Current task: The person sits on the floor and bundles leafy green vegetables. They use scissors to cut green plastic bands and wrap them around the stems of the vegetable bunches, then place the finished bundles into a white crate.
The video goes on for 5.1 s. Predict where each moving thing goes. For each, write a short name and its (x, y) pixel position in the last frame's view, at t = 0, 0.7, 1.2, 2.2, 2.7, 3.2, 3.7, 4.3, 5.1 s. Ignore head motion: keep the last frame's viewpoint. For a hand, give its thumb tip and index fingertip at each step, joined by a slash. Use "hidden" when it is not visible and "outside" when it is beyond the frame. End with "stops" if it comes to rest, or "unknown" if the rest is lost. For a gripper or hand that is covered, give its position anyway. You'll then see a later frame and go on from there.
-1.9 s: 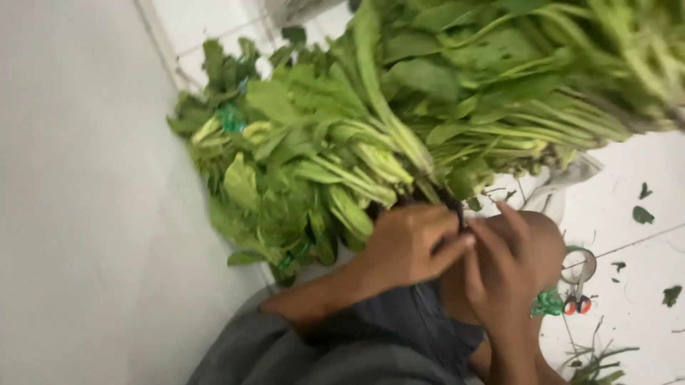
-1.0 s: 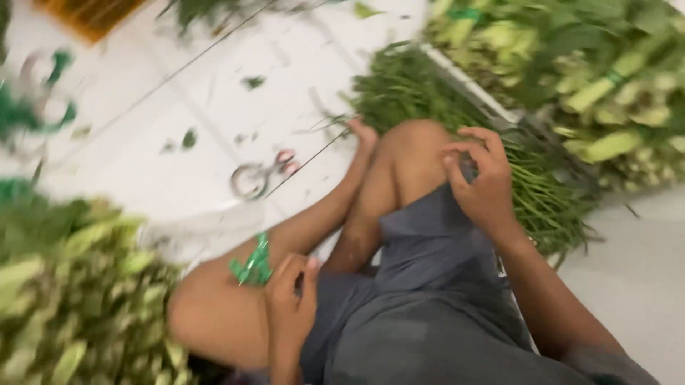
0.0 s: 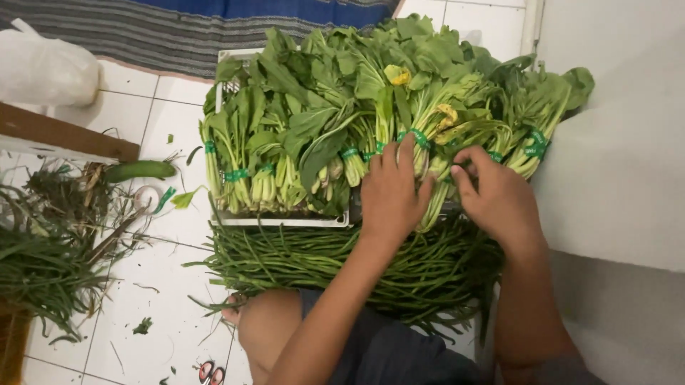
leafy green bunch with a large yellow leaf: (437, 107) (421, 101) (339, 257) outside outside outside outside outside outside
green printed tape band: (418, 138) (384, 166) (324, 337) outside outside outside outside outside outside
scissors with orange and black handles: (209, 375) (209, 375) (209, 375) outside outside outside outside outside hidden
left hand: (431, 172)/(404, 135) (392, 163)/(365, 140) (296, 364)/(300, 344) outside outside outside outside outside outside
right hand: (455, 172)/(458, 167) (419, 176)/(408, 156) (322, 334)/(307, 317) outside outside outside outside outside outside

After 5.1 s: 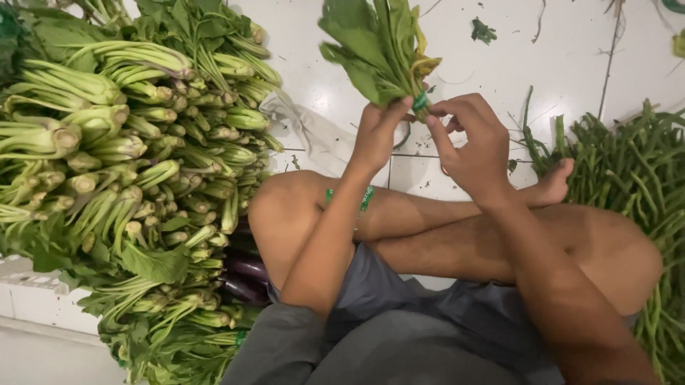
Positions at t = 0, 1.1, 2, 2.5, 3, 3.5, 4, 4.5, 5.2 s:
leafy green bunch with a large yellow leaf: (387, 59) (372, 64) (379, 71) (391, 69) (352, 54) (327, 58) (356, 66) (421, 165) (201, 237)
green printed tape band: (421, 103) (420, 96) (420, 113) (409, 128) (437, 124) (361, 192) (278, 249) stops
left hand: (410, 97)/(418, 84) (407, 98)/(402, 86) (395, 97)/(404, 94) (382, 101)/(401, 111) (374, 91)/(373, 88) (348, 76)/(350, 75) (359, 93)/(383, 98) (423, 230)/(443, 218) (217, 287)/(237, 290)
right hand: (433, 115)/(436, 106) (408, 134)/(417, 130) (436, 125)/(425, 130) (455, 118)/(445, 116) (443, 124)/(458, 101) (366, 205)/(366, 182) (400, 160)/(399, 148) (460, 214)/(449, 197) (241, 276)/(223, 251)

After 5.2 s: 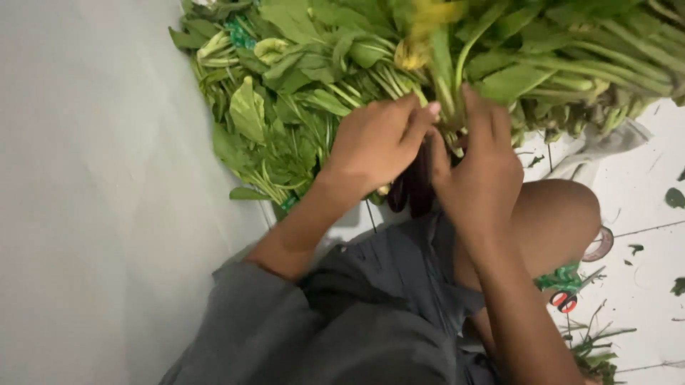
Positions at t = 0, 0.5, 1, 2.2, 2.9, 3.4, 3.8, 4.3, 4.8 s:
leafy green bunch with a large yellow leaf: (441, 53) outside stops
scissors with orange and black handles: (569, 295) (569, 295) (569, 295) (569, 295) (569, 295) (569, 295) (569, 295) (518, 149) (630, 106)
green printed tape band: hidden hidden hidden outside hidden hidden (547, 34) (519, 69) (523, 64)
left hand: (434, 117)/(413, 138) (443, 142)/(431, 143) (526, 174)/(527, 175) outside outside (622, 288)/(627, 281) (572, 0)/(591, 7) (550, 37)/(563, 52) (549, 32)/(560, 40)
right hand: (436, 130)/(470, 90) (496, 181)/(514, 160) (652, 321)/(680, 318) outside outside outside (519, 193)/(518, 177) (487, 181)/(510, 165) (522, 156)/(532, 130)

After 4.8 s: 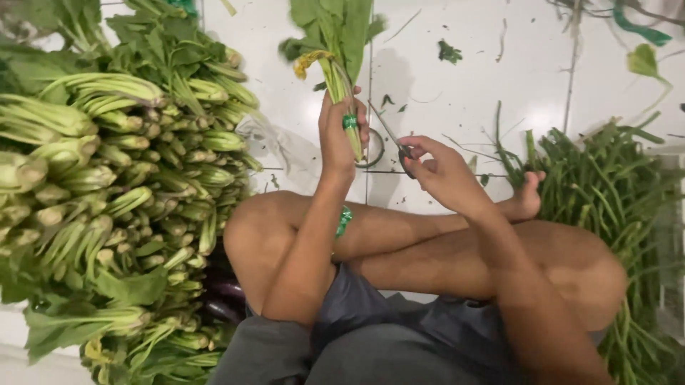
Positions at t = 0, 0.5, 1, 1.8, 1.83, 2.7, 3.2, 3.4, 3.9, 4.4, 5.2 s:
scissors with orange and black handles: (399, 147) (391, 186) (391, 190) (402, 162) (405, 162) (415, 197) stops
leafy green bunch with a shriveled yellow leaf: (337, 62) (346, 54) (348, 52) (331, 54) (330, 56) (352, 86) (362, 97) (358, 98) (350, 102) (354, 106) (373, 111)
green printed tape band: (350, 122) (356, 118) (359, 118) (348, 124) (347, 125) (385, 145) (390, 157) (389, 157) (392, 158) (393, 160) (401, 164)
left hand: (343, 97)/(357, 90) (332, 87)/(370, 77) (336, 88)/(371, 74) (342, 95)/(353, 85) (343, 94)/(351, 84) (389, 130)/(383, 124) (398, 142)/(389, 142) (395, 143)/(387, 139) (398, 144)/(388, 141) (402, 146)/(392, 143) (406, 156)/(396, 154)
right hand: (412, 165)/(403, 142) (398, 209)/(387, 186) (389, 206)/(388, 180) (408, 177)/(412, 156) (412, 179)/(416, 159) (416, 147)/(414, 136) (401, 155)/(399, 150) (398, 159)/(396, 150) (404, 152)/(401, 147) (408, 154)/(407, 157) (423, 157)/(415, 161)

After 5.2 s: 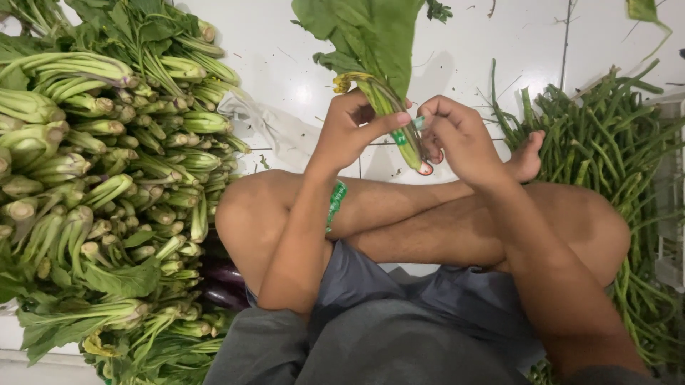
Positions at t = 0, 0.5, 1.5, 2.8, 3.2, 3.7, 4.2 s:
leafy green bunch with a shriveled yellow leaf: (372, 70) (293, 51) (319, 34) (371, 32) (402, 30) (425, 43) (475, 80)
green printed tape band: (407, 130) (393, 131) (347, 172) (364, 163) (382, 159) (417, 137) (419, 143)
left hand: (411, 120)/(401, 119) (354, 63)/(351, 53) (354, 37)/(352, 29) (388, 60)/(381, 56) (393, 90)/(398, 77) (418, 122)/(404, 101) (415, 145)/(415, 122)
right hand: (431, 122)/(422, 127) (405, 150)/(399, 147) (389, 178)/(364, 176) (364, 190)/(380, 188) (391, 180)/(398, 178) (417, 155)/(423, 159) (415, 166)/(419, 157)

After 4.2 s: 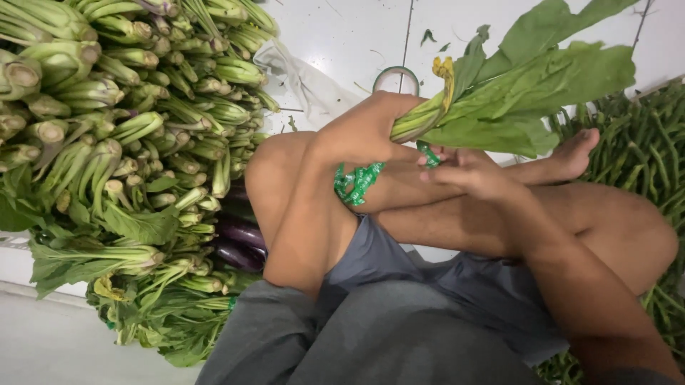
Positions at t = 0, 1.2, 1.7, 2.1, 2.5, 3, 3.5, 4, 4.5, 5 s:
leafy green bunch with a shriveled yellow leaf: (487, 96) (468, 89) (414, 59) (432, 62) (406, 28) (172, 274) (32, 299) (22, 274) hidden hidden
green printed tape band: (428, 155) (419, 150) (386, 160) (376, 174) stops
left hand: (425, 156)/(426, 134) (398, 151)/(413, 121) (368, 135)/(381, 107) (377, 131)/(379, 110) (399, 113)/(404, 96) (253, 306)/(253, 308) (89, 296)/(152, 312) (133, 324)/(151, 317) (381, 296)/(374, 285) (602, 379)/(574, 357)
right hand: (421, 177)/(424, 169) (435, 138)/(434, 141) (392, 173)/(393, 175) (388, 178)/(433, 185) (413, 145)/(403, 126) (312, 310)/(296, 279) (154, 293)/(115, 277) (234, 297)/(229, 278) (436, 253)/(445, 238) (670, 363)/(683, 361)

